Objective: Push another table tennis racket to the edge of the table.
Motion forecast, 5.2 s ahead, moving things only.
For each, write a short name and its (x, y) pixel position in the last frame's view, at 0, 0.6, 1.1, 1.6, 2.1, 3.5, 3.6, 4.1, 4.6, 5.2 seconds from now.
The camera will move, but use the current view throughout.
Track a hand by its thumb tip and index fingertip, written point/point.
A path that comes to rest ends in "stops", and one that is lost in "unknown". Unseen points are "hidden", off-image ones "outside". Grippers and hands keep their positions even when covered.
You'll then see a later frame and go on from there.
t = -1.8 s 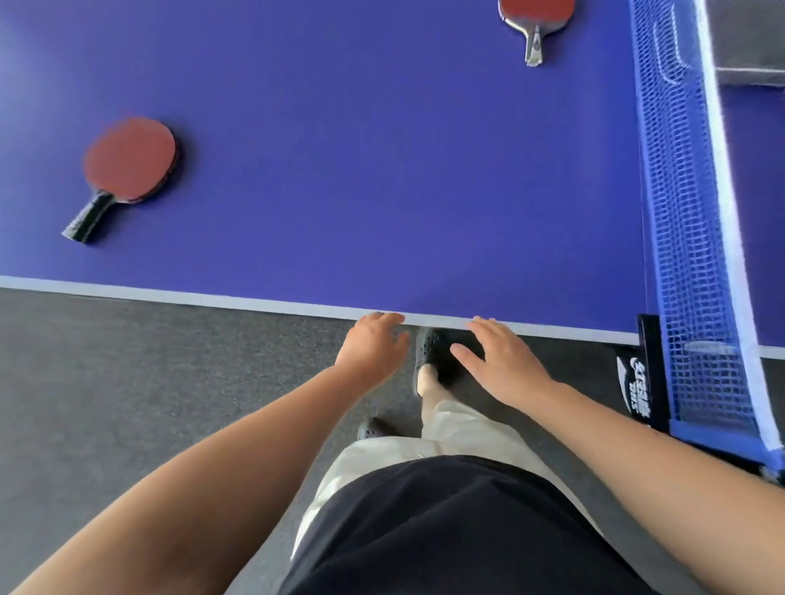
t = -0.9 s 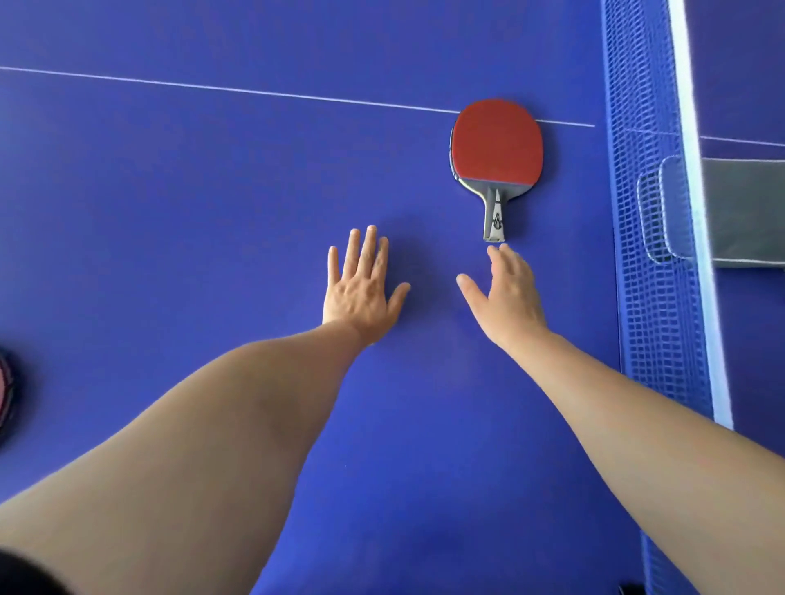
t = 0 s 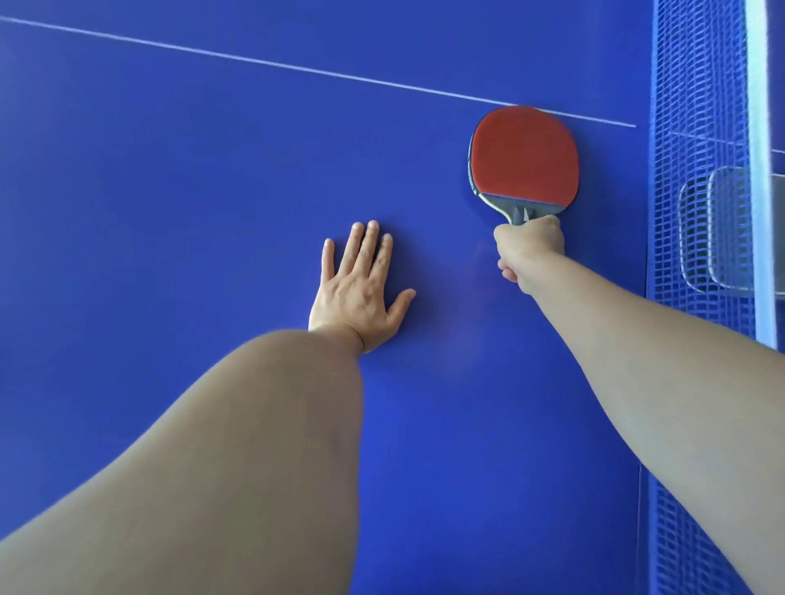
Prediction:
red table tennis racket with grey handle: (524, 167) (463, 379) (170, 575) outside outside outside outside outside outside outside
left hand: (406, 289)/(381, 236) (316, 441)/(296, 376) outside outside outside outside outside outside outside outside
right hand: (510, 239)/(525, 231) (452, 444)/(471, 451) outside outside outside outside outside outside outside outside

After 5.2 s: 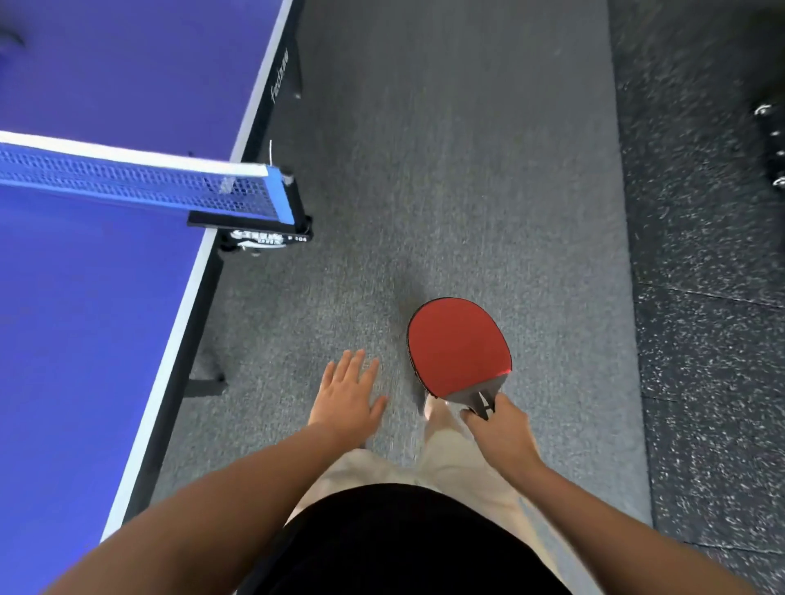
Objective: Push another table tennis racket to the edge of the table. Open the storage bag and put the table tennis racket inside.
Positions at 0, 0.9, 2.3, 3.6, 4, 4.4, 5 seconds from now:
red table tennis racket with grey handle: (460, 355) (381, 88) (129, 89) (133, 98) stops
left hand: (385, 388)/(373, 352) (353, 124)/(322, 121) (165, 115)/(142, 142) outside outside outside outside
right hand: (466, 410)/(481, 404) (408, 120)/(420, 116) (167, 92)/(182, 88) outside outside outside outside

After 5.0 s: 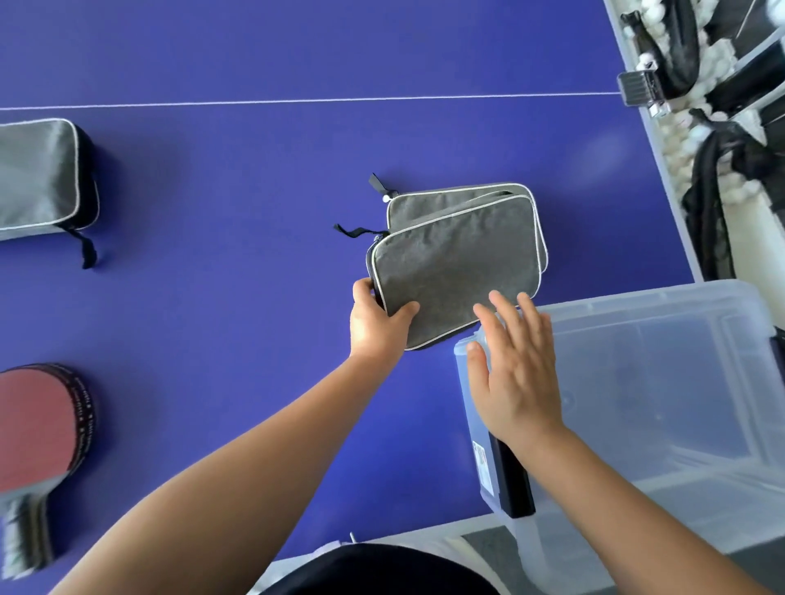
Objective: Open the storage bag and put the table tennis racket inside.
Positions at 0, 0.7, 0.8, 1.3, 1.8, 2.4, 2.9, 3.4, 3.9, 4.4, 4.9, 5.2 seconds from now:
grey zippered racket bag with white piping: (455, 267) (260, 406) (233, 420) (200, 466) (254, 460) (232, 479) (218, 475) (202, 460) (230, 471) (216, 479) stops
left hand: (412, 302)/(384, 287) (119, 510)/(98, 496) (81, 532)/(61, 514) outside (3, 589)/outside outside outside outside outside outside outside outside
right hand: (477, 339)/(480, 309) (25, 512)/(64, 459) (46, 500)/(38, 496) outside/(10, 531) outside/(97, 535) outside outside outside/(120, 578) outside/(47, 561) outside outside outside

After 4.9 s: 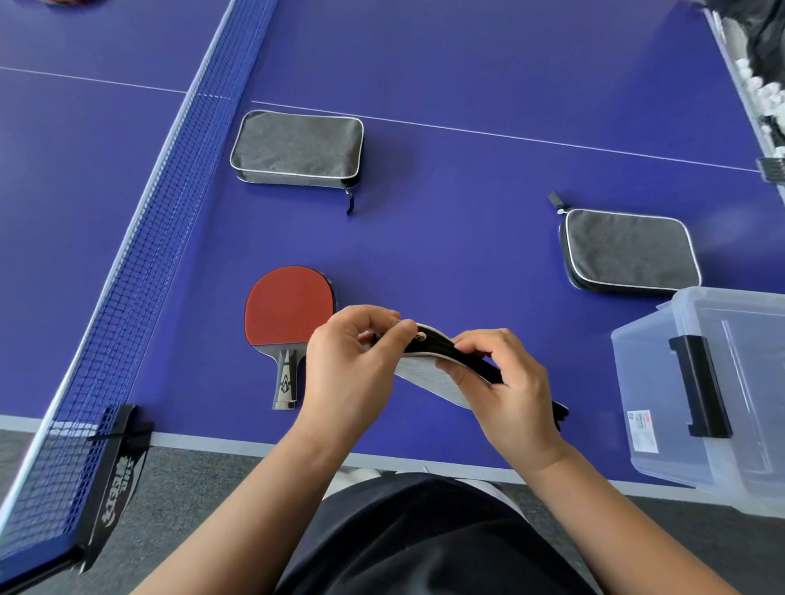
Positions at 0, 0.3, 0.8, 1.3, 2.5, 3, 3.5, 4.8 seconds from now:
grey zippered racket bag with white piping: (442, 367) (447, 369) (442, 385) (447, 398) (444, 384) (432, 365) (428, 363) (435, 379)
left hand: (406, 321)/(408, 329) (426, 334)/(432, 343) (414, 338)/(413, 351) (403, 338)/(402, 352) (378, 312)/(379, 320) (456, 365)/(435, 329) (390, 374)/(390, 313) (401, 398)/(386, 354)
right hand: (445, 359)/(456, 350) (430, 372)/(457, 354) (454, 365)/(449, 354) (466, 361)/(459, 349) (472, 387)/(478, 379) (443, 377)/(444, 338) (457, 390)/(491, 326) (454, 409)/(470, 373)

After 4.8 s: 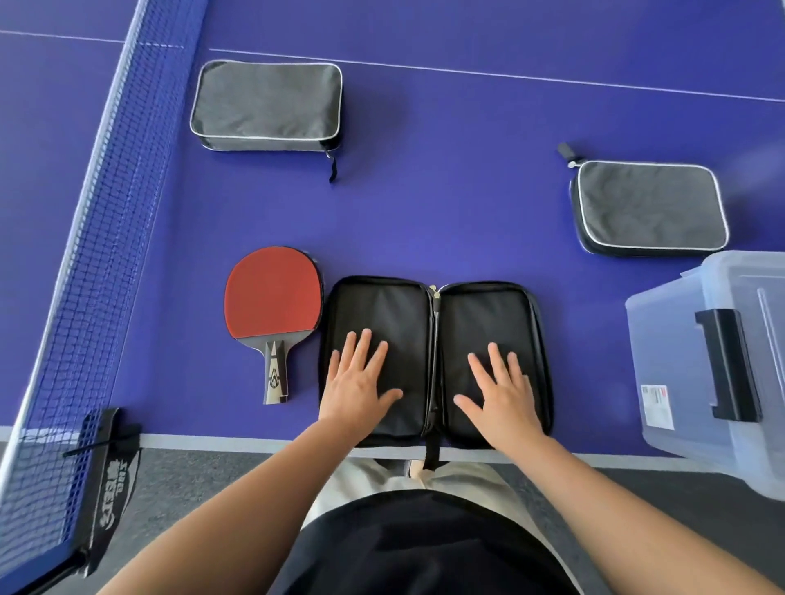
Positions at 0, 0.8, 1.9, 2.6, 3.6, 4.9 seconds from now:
red table tennis racket with grey handle: (272, 305) (272, 305) (496, 317) (504, 329) (500, 328) hidden
grey zippered racket bag with white piping: (435, 362) (437, 346) (437, 346) (437, 346) (437, 346) (497, 348)
left hand: (400, 385)/(382, 338) (296, 372)/(245, 361) (480, 392)/(474, 385) (497, 398)/(480, 386) (414, 355)/(352, 338) (556, 401)/(528, 352)
right hand: (457, 393)/(473, 353) (402, 390)/(424, 343) (530, 325)/(527, 309) (533, 337)/(533, 333) (481, 364)/(487, 338) (548, 361)/(561, 332)

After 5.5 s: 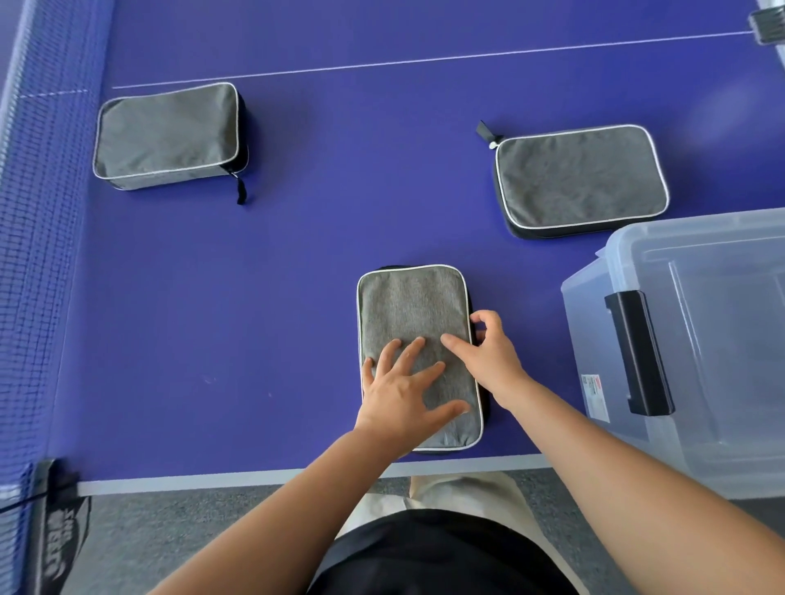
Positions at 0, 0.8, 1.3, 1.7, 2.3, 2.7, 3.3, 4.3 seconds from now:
grey zippered racket bag with white piping: (420, 356) (374, 363) (334, 380) (329, 385) (325, 391) (307, 400) (261, 398) (276, 384)
left hand: (466, 400)/(443, 360) (311, 347)/(271, 283) (286, 395)/(279, 339) (180, 372)/(223, 360) (188, 378)/(175, 379) (201, 381)/(192, 391) (151, 374)/(136, 377) (204, 411)/(190, 371)
right hand: (443, 334)/(468, 317) (380, 370)/(384, 321) (277, 402)/(271, 343) (317, 413)/(318, 365) (299, 431)/(315, 386) (258, 414)/(250, 370) (147, 398)/(174, 371) (253, 357)/(255, 367)

